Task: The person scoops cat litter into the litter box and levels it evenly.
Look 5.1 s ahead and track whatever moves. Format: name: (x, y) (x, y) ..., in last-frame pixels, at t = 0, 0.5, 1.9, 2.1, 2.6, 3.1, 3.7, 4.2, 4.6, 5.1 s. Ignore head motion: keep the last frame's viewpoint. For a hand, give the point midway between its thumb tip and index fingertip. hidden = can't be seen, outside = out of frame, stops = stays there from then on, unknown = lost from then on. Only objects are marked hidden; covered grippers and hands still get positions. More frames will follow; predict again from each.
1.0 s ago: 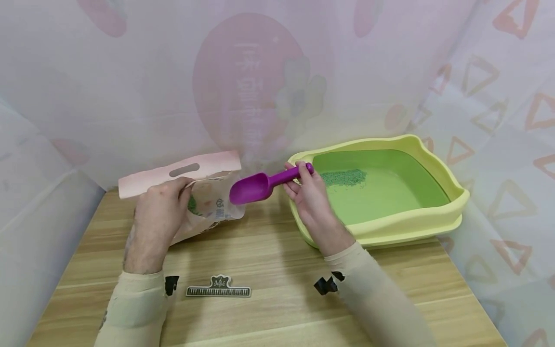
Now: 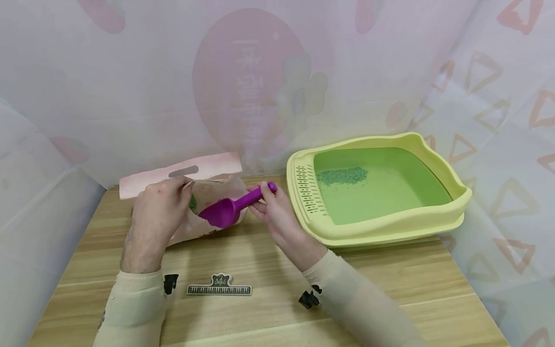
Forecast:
purple plastic scoop: hidden (220, 201) (197, 209) (197, 205) (198, 204) (202, 199) (211, 199) (218, 199) (227, 196) (237, 194)

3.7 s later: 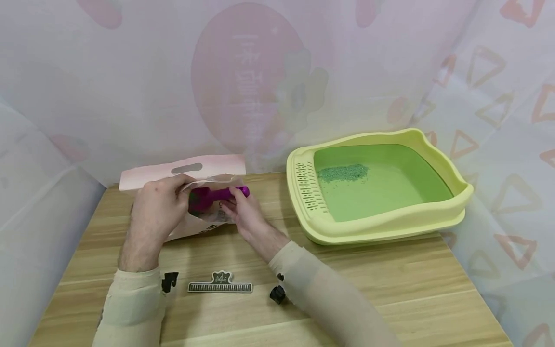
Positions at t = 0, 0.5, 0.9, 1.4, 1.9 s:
purple plastic scoop: (211, 197) (218, 197) (227, 194) (236, 192) (248, 185)
right hand: (223, 186) (236, 182) (248, 177) (258, 171) (274, 164)

